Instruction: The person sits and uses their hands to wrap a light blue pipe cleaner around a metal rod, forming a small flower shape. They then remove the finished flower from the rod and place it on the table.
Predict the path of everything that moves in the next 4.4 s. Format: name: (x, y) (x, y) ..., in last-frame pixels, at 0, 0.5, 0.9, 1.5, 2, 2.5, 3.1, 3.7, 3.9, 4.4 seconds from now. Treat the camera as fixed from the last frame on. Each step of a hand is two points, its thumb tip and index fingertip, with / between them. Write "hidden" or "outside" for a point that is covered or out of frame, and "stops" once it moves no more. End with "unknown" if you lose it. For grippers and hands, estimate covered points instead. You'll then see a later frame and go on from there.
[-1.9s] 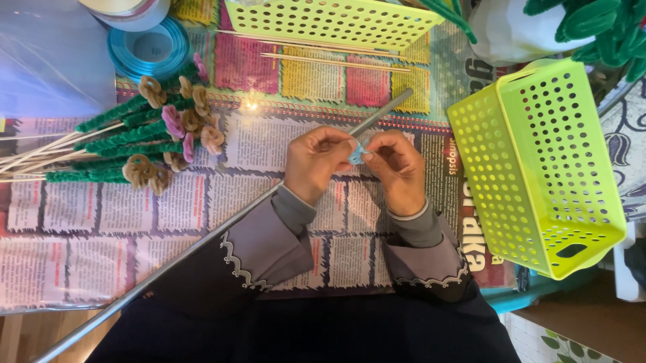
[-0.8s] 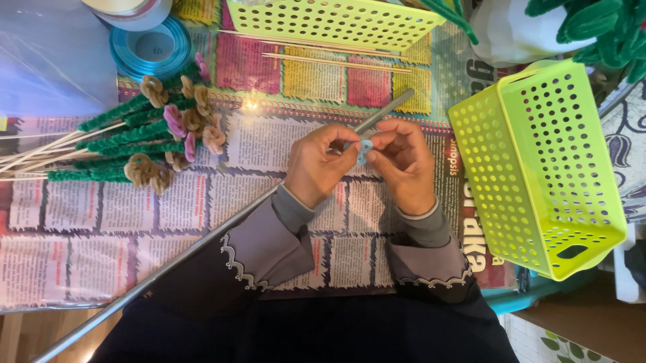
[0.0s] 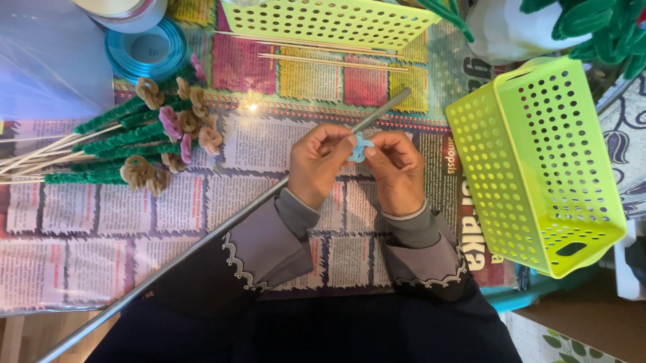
left hand: (351, 140)/(352, 137) (358, 150)/(352, 145) (361, 152)/(358, 147) (357, 143)/(358, 135) (354, 147)/(354, 145) (351, 141)/(349, 138) (353, 151)/(354, 145) (360, 151)/(356, 145) stops
right hand: (371, 152)/(374, 144) (366, 157)/(368, 152) (368, 152)/(383, 131) (372, 150)/(371, 140) (371, 153)/(386, 128) (367, 159)/(375, 137) (367, 166)/(375, 141) (371, 155)/(372, 146) stops

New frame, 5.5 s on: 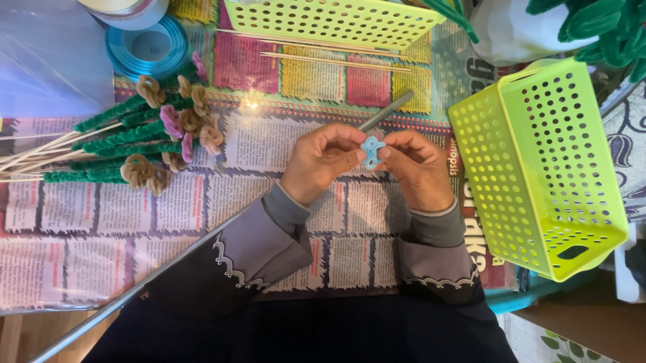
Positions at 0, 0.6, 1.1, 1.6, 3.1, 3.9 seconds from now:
left hand: (361, 156)/(363, 140) (360, 159)/(358, 151) (346, 135)/(356, 132) (359, 156)/(360, 142) (347, 137)/(355, 135) (358, 156)/(359, 143)
right hand: (388, 152)/(386, 142) (373, 155)/(376, 151) (382, 146)/(381, 140) (392, 143)/(382, 135) (391, 145)/(381, 137) (375, 156)/(375, 146)

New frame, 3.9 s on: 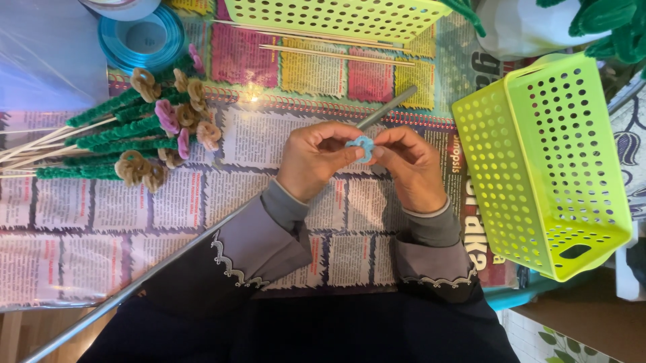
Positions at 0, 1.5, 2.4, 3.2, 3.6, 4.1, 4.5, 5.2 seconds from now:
light blue pipe cleaner flower: (362, 147) (359, 131) (362, 133) (361, 142) (363, 136) (373, 151) (369, 150) (581, 123)
left hand: (360, 152)/(362, 139) (348, 131)/(348, 122) (354, 138)/(360, 129) (357, 150)/(361, 144) (347, 122)/(361, 121) (361, 142)/(371, 138) (366, 155)/(371, 146) (320, 102)/(319, 91)
right hand: (378, 152)/(378, 142) (362, 143)/(364, 126) (370, 140)/(365, 126) (371, 146)/(365, 135) (373, 144)/(369, 129) (384, 147)/(371, 142) (383, 150)/(366, 141) (557, 140)/(554, 141)

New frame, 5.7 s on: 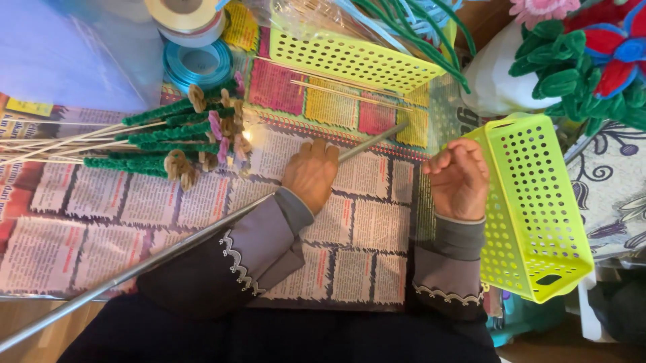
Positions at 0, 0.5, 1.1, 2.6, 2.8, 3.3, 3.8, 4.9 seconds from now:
long metal rod: (218, 224) (210, 210) (207, 214) (211, 224) (212, 223) (211, 224) (213, 222) (213, 217)
light blue pipe cleaner: hidden hidden outside (388, 131) (393, 128) (391, 127) (356, 156) (359, 220)
left hand: (324, 171)/(330, 157) (324, 155)/(333, 136) (326, 155)/(322, 147) (353, 185)/(343, 181) (354, 181)/(345, 182) (354, 183)/(345, 188) (352, 183)/(344, 181) (345, 173)/(343, 149)
right hand: (464, 148)/(457, 145) (389, 25)/(394, 15) (472, 14)/(469, 24) (418, 123)/(410, 106) (433, 211)/(409, 204) (365, 180)/(390, 136) (351, 180)/(349, 166) (354, 214)/(346, 207)

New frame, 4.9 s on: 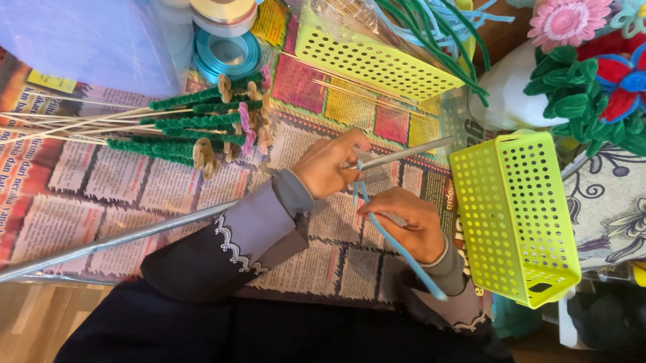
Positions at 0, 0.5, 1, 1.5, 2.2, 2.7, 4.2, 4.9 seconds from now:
long metal rod: (226, 208) (225, 195) (228, 198) (241, 197) (234, 197) (235, 196) (247, 200) (247, 200)
light blue pipe cleaner: (376, 222) (406, 133) (382, 138) (378, 180) (376, 187) (387, 149) (392, 176) (388, 170)
left hand: (363, 174)/(363, 150) (365, 190)/(368, 175) (367, 187)/(380, 166) (372, 204)/(383, 182) (362, 175)/(372, 157) (364, 182)/(396, 154) (368, 182)/(385, 162) (364, 187)/(395, 161)
right hand: (373, 216)/(366, 209) (394, 153)/(392, 151) (407, 133)/(411, 123) (378, 168)/(396, 135) (384, 202)/(375, 189) (390, 134)/(390, 139) (411, 187)/(409, 173) (432, 148)/(441, 126)

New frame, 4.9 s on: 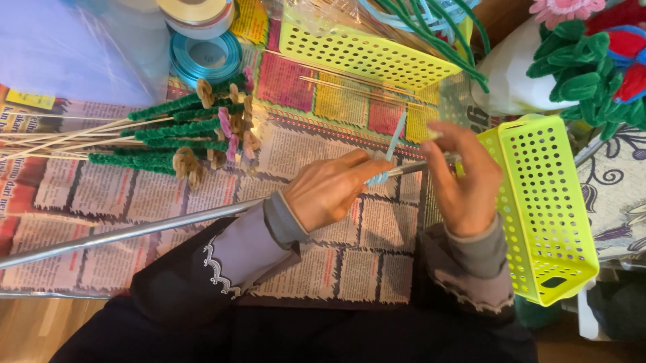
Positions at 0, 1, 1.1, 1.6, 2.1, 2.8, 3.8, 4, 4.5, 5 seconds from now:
long metal rod: (242, 208) (250, 211) (251, 212) (253, 218) (256, 215) (242, 216) (242, 222) (236, 221) (230, 197) (223, 219)
light blue pipe cleaner: (384, 169) (379, 174) (382, 174) (392, 177) (388, 177) (377, 175) (381, 174) (377, 169) (386, 162) (401, 164)
left hand: (360, 187)/(390, 160) (359, 182)/(387, 154) (362, 183)/(389, 154) (355, 194)/(400, 167) (360, 190)/(400, 162) (356, 183)/(384, 157) (382, 181)/(397, 165) (374, 174)/(382, 158) (385, 169)/(390, 155) (396, 172)/(402, 158)
right hand: (427, 144)/(435, 121) (391, 201)/(382, 192) (394, 199)/(395, 183) (393, 149)/(399, 148) (385, 198)/(396, 153) (391, 169)/(382, 173) (398, 169)/(391, 167) (422, 155)/(412, 153) (455, 150)/(459, 145) (453, 149)/(454, 148)

